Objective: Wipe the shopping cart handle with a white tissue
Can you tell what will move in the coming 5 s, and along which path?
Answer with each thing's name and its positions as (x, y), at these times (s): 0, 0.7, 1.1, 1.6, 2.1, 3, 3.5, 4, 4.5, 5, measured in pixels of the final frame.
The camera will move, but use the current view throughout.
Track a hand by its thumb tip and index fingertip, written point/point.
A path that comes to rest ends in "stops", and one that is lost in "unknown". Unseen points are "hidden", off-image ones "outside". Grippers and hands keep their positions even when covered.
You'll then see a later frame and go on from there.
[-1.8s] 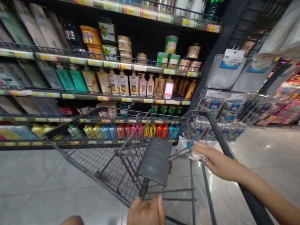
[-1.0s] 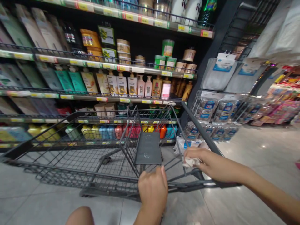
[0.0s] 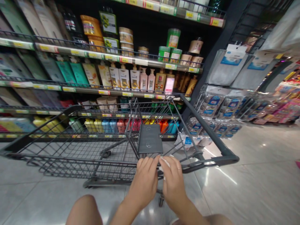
dark gray wire shopping cart: (126, 139) (130, 141) (133, 144) (134, 146) (133, 146) (137, 144) (139, 145) (142, 144) (147, 148) (154, 149)
crumpled white tissue: (165, 162) (187, 163) (165, 171) (137, 179) (190, 169) (108, 181) (137, 183) (187, 174) (159, 187) (151, 193)
left hand: (154, 171)/(161, 157) (125, 166)/(125, 161) (136, 173)/(134, 174) (136, 174)/(133, 178) (114, 180)/(113, 178) (104, 185)/(103, 189) (107, 185)/(105, 185) (113, 187)/(112, 188) (132, 195)/(131, 199) (137, 204)/(143, 194)
right hand: (167, 172)/(158, 160) (191, 170)/(182, 157) (169, 172)/(161, 164) (145, 179)/(136, 176) (188, 172)/(186, 166) (113, 185)/(109, 175) (147, 186)/(133, 181) (189, 179)/(183, 171) (162, 190)/(156, 186) (157, 195)/(147, 194)

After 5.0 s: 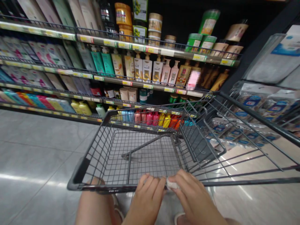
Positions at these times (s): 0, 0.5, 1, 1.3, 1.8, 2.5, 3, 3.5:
dark gray wire shopping cart: (177, 142) (180, 145) (178, 144) (175, 143) (175, 145) (161, 146) (159, 146) (168, 150)
crumpled white tissue: (172, 184) (199, 187) (157, 197) (125, 198) (176, 189) (112, 201) (97, 207) (172, 196)
left hand: (160, 191)/(165, 183) (127, 200)/(128, 196) (125, 199)/(122, 199) (120, 198)/(119, 198) (109, 195)/(111, 191) (83, 178)/(92, 163) (90, 179)/(96, 163) (86, 180)/(93, 166)
right hand: (178, 187)/(168, 184) (206, 195)/(198, 187) (163, 198)/(156, 197) (134, 200)/(127, 199) (180, 196)/(171, 193) (113, 201)/(105, 201) (108, 208)/(96, 205) (178, 207)/(169, 197)

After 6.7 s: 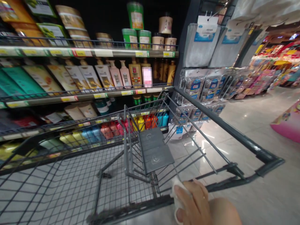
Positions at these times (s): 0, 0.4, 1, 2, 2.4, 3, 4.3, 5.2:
dark gray wire shopping cart: hidden (104, 156) (96, 151) (99, 160) (98, 161) (98, 154) (99, 155) (101, 156)
crumpled white tissue: (178, 193) (159, 166) (158, 143) (170, 159) (170, 152) (167, 156) (151, 166) (159, 162)
right hand: (184, 197)/(175, 192) (165, 172)/(155, 166) (160, 149)/(154, 143) (171, 156)/(173, 153) (174, 153)/(177, 141) (165, 160)/(164, 153) (152, 172)/(151, 168) (156, 169)/(155, 165)

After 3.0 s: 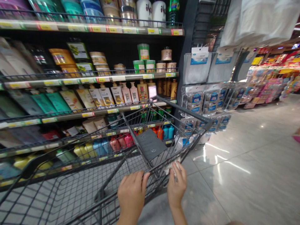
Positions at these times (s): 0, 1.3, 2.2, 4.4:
crumpled white tissue: (173, 167) (158, 178) (165, 173) hidden
left hand: (147, 174)/(144, 177) (148, 173)/(146, 180) (150, 174)/(147, 183) (149, 175)/(148, 184)
right hand: (171, 171)/(170, 164) (159, 185)/(158, 181) (162, 179)/(162, 176) unknown

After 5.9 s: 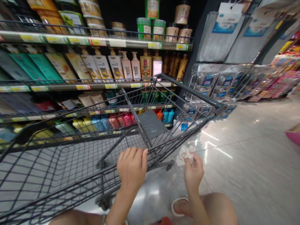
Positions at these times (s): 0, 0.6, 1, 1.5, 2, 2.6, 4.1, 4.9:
dark gray wire shopping cart: (115, 137) (119, 133) (121, 134) (120, 135) (121, 134) (119, 136) (120, 136) (115, 140)
crumpled white tissue: (185, 155) (189, 141) (176, 153) (211, 126) (193, 137) (191, 160) hidden (182, 145)
left hand: (146, 150)/(145, 152) (178, 137)/(178, 134) (177, 137)/(177, 133) (178, 138)/(178, 135) (177, 138)/(178, 134) (177, 139)/(179, 134) (178, 139)/(180, 133) (137, 157)/(136, 154)
right hand: (187, 159)/(189, 154) (188, 143)/(189, 139) (173, 154)/(173, 153) (214, 130)/(217, 126) (194, 139)/(194, 134) (187, 158)/(186, 155) unknown

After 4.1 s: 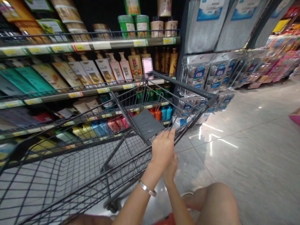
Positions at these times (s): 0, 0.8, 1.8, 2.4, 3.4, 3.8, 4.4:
dark gray wire shopping cart: (111, 140) (105, 145) (107, 147) (108, 145) (108, 148) (108, 147) (110, 146)
crumpled white tissue: hidden (177, 142) (176, 144) (172, 146) (175, 143) (170, 146) (163, 154)
left hand: (171, 137)/(173, 130) (129, 160)/(129, 156) (133, 161)/(133, 159) (135, 160)/(134, 159) stops

